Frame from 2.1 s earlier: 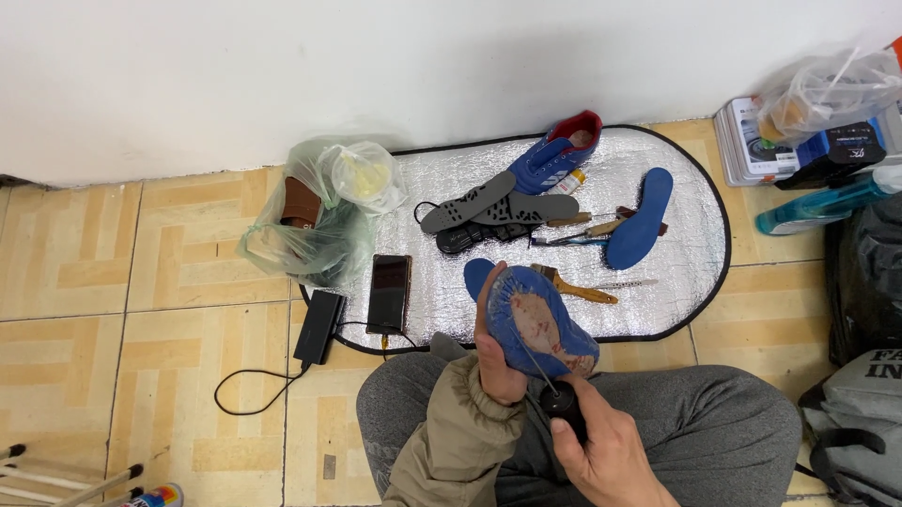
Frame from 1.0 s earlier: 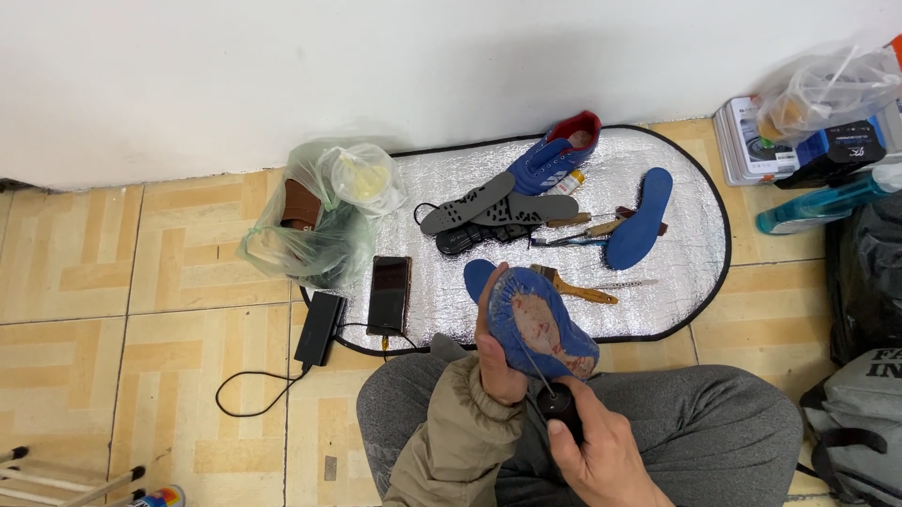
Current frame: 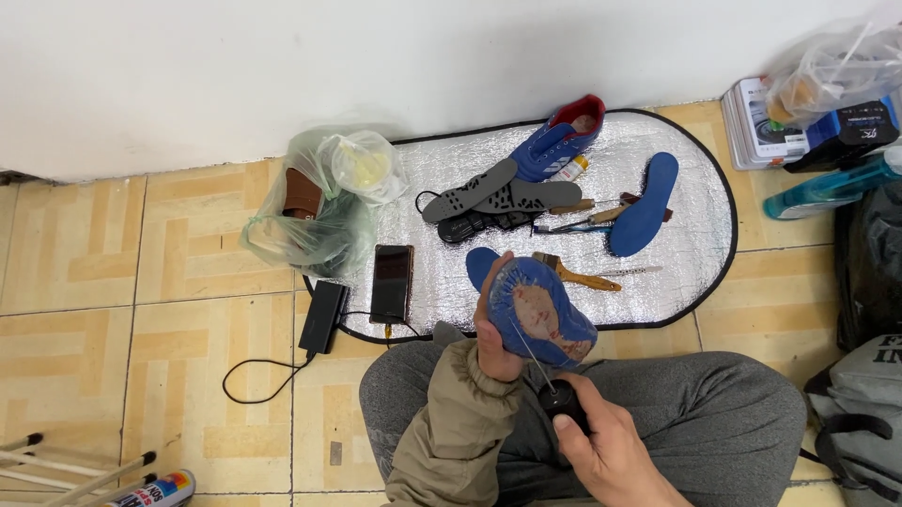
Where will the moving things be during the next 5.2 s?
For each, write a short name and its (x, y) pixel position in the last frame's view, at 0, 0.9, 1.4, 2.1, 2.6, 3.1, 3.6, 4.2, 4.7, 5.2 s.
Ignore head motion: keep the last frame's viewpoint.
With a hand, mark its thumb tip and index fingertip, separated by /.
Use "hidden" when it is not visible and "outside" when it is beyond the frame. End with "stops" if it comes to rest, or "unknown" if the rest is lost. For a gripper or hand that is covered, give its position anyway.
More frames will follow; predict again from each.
blue shoe without outsole: (540, 313) (538, 314) (538, 313) (540, 319) (564, 364) (584, 366) (582, 399) (579, 410) (579, 411) (580, 418)
black-handled tool with thin metal shaft: (560, 399) (556, 403) (549, 404) (549, 406) (593, 368) (644, 366) (670, 401) (660, 409) (651, 416) (662, 413)
left hand: (484, 320)/(508, 256) (482, 320)/(506, 258) (484, 322)/(506, 257) (487, 324)/(513, 262) (551, 305)/(571, 301) (588, 359)/(590, 295) (579, 394)/(591, 315) (575, 406)/(586, 329) (574, 405)/(583, 330) (573, 412)/(588, 342)
right hand: (564, 420)/(553, 383) (562, 420)/(547, 385) (551, 419)/(543, 387) (555, 417)/(534, 394) (608, 359)/(576, 343) (649, 379)/(620, 341) (673, 426)/(676, 378) (660, 431)/(670, 381) (655, 441)/(654, 389) (664, 435)/(669, 387)

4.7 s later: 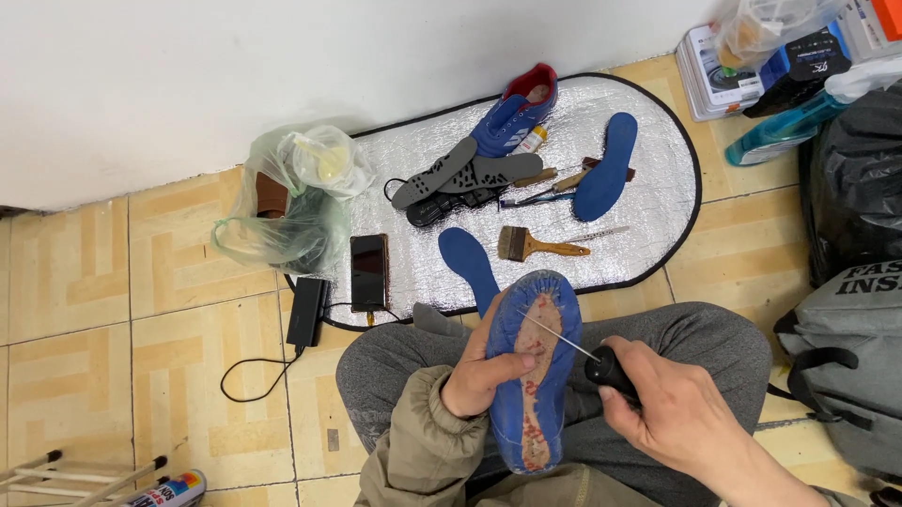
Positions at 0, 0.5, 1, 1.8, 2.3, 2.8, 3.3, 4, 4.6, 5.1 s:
blue shoe without outsole: (533, 369) (534, 375) (535, 375) (538, 375) (540, 378) (539, 378) (541, 377) (533, 387) (531, 383) (530, 377)
black-handled tool with thin metal shaft: (606, 368) (616, 363) (618, 363) (607, 377) (609, 376) (612, 368) (618, 363) (619, 356) (610, 363) (616, 348)
left hand: (527, 364)/(534, 292) (526, 371)/(538, 303) (529, 370)/(540, 303) (531, 370)/(542, 302) (535, 370)/(546, 304) (537, 372)/(547, 305) (539, 372)/(552, 305) (518, 387)/(557, 303) (513, 382)/(546, 298) (515, 383)/(547, 305)
right hand: (611, 391)/(608, 342) (619, 384)/(620, 337) (624, 381)/(624, 337) (615, 396)/(611, 351) (617, 398)/(610, 354) (618, 385)/(616, 346) (625, 378)/(624, 339) (625, 375)/(627, 332) (617, 384)/(615, 341) (619, 370)/(621, 324)

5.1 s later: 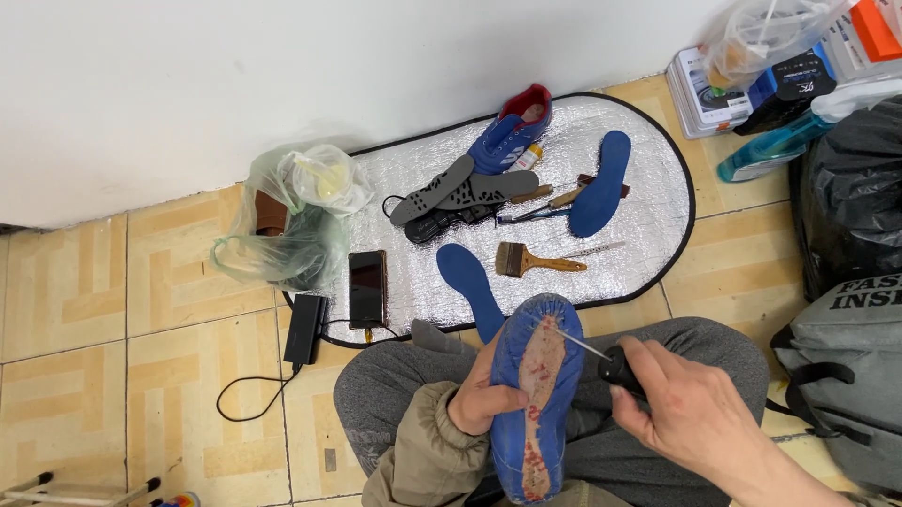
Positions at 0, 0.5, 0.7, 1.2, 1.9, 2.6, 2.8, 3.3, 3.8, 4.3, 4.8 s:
blue shoe without outsole: (534, 396) (539, 387) (539, 380) (534, 371) (532, 364) (532, 367) (530, 370) (526, 373) (524, 371) (511, 345) (511, 346)
black-handled tool with thin metal shaft: (619, 366) (644, 344) (610, 369) (586, 379) (580, 375) (588, 367) (591, 367) (609, 369) (608, 365) (614, 371) (614, 377)
left hand: (519, 402)/(550, 323) (531, 404)/(537, 307) (531, 399)/(533, 301) (529, 389)/(521, 299) (531, 381)/(519, 301) (531, 386)/(524, 301) (529, 390)/(524, 302) (522, 392)/(528, 306) (516, 391)/(528, 310) (501, 376)/(524, 308) (501, 380)/(522, 312)
right hand: (623, 388)/(623, 342) (646, 364)/(657, 320) (613, 392)/(614, 347) (587, 400)/(590, 359) (580, 394)/(585, 356) (588, 388)/(593, 347) (591, 387)/(597, 345) (609, 388)/(615, 345) (609, 383)/(617, 340) (615, 389)/(621, 343) (620, 396)/(621, 349)

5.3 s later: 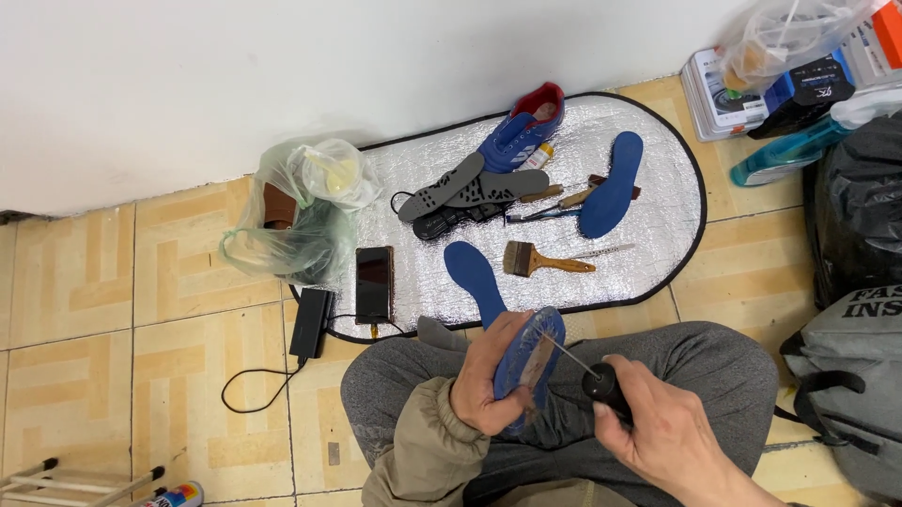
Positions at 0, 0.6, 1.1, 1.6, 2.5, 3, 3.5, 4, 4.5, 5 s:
blue shoe without outsole: (527, 366) (525, 363) (502, 402) (501, 414) (488, 411) (488, 424) (493, 428) (497, 429) (493, 423) (491, 417)
black-handled tool with thin metal shaft: (603, 384) (607, 374) (627, 358) (629, 381) (650, 380) (649, 368) (650, 377) (649, 378) (641, 386) (655, 370)
left hand: (525, 392)/(534, 318) (520, 396)/(529, 324) (484, 400)/(529, 338) (474, 399)/(539, 370) (461, 402)/(520, 363) (461, 411)/(526, 384) (466, 407)/(534, 394) (469, 410)/(536, 397) (468, 402)/(536, 390) (467, 407)/(522, 363)
right hand: (604, 404)/(605, 360) (609, 396)/(612, 354) (631, 383)/(622, 339) (636, 405)/(623, 352) (661, 399)/(647, 351) (661, 387)/(651, 341) (661, 400)/(645, 351) (658, 400)/(645, 351) (652, 409)/(635, 360) (666, 390)/(655, 344)

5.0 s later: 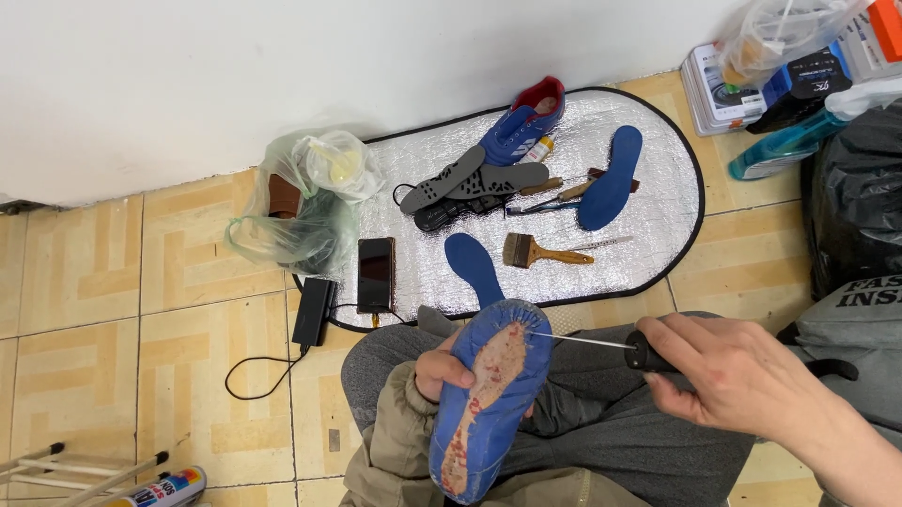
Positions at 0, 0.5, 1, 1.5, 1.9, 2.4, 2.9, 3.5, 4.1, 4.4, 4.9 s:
blue shoe without outsole: (488, 397) (486, 396) (515, 340) (532, 310) (527, 311) (522, 297) (510, 295) (590, 401) (565, 291) (567, 191) (574, 114)
black-handled tool with thin metal shaft: (647, 351) (642, 344) (604, 330) (557, 360) (551, 370) (564, 356) (588, 389) (660, 391) (702, 310) (687, 305) (679, 285)
left hand: (464, 386)/(518, 346) (465, 386)/(512, 334) (518, 357)/(493, 282) (539, 324)/(518, 281) (536, 323)/(514, 279) (566, 324)/(494, 257) (515, 283)/(474, 248) (570, 332)/(573, 339) (493, 248)/(504, 246) (505, 201)/(504, 198) (526, 166)/(503, 157)
right hand: (658, 370)/(647, 325) (653, 364)/(643, 317) (603, 342)/(598, 312) (556, 376)/(559, 341) (550, 388)/(553, 351) (563, 375)/(563, 340) (587, 400)/(579, 373) (634, 400)/(649, 367) (713, 289)/(703, 281) (694, 285)/(687, 281) (678, 268)/(670, 264)

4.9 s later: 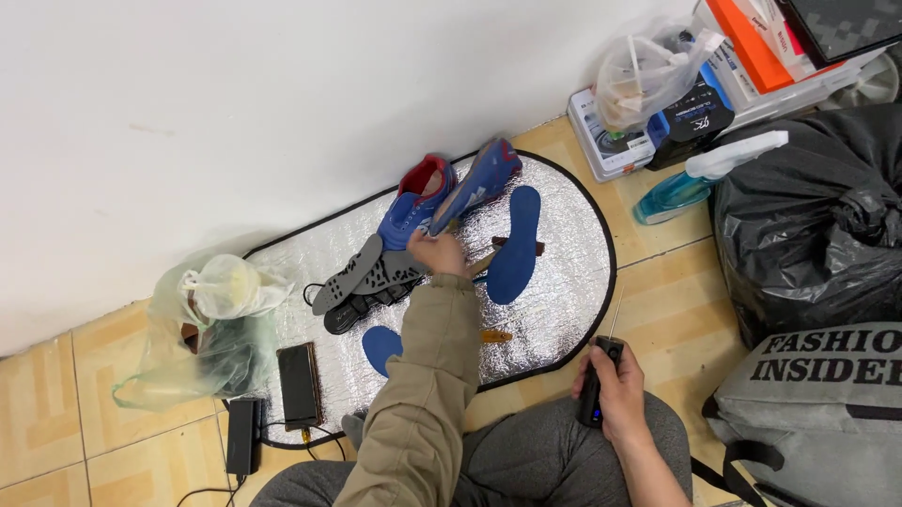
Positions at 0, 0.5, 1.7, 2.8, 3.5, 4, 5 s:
blue shoe without outsole: (476, 184) (485, 206) stops
blue shoe without outsole: (416, 200) (424, 194) (353, 480) outside outside outside outside
black-handled tool with thin metal shaft: (602, 369) (600, 367) (451, 478) (431, 486) outside outside outside
left hand: (442, 239)/(419, 231) (424, 217)/(413, 203) (349, 425)/(418, 406) outside/(339, 410) outside/(330, 420) outside/(303, 435) outside/(285, 461)
right hand: (597, 351)/(592, 343) (594, 349)/(588, 341) (457, 497)/(449, 448) outside/(429, 453) outside/(441, 490) outside/(436, 506) outside

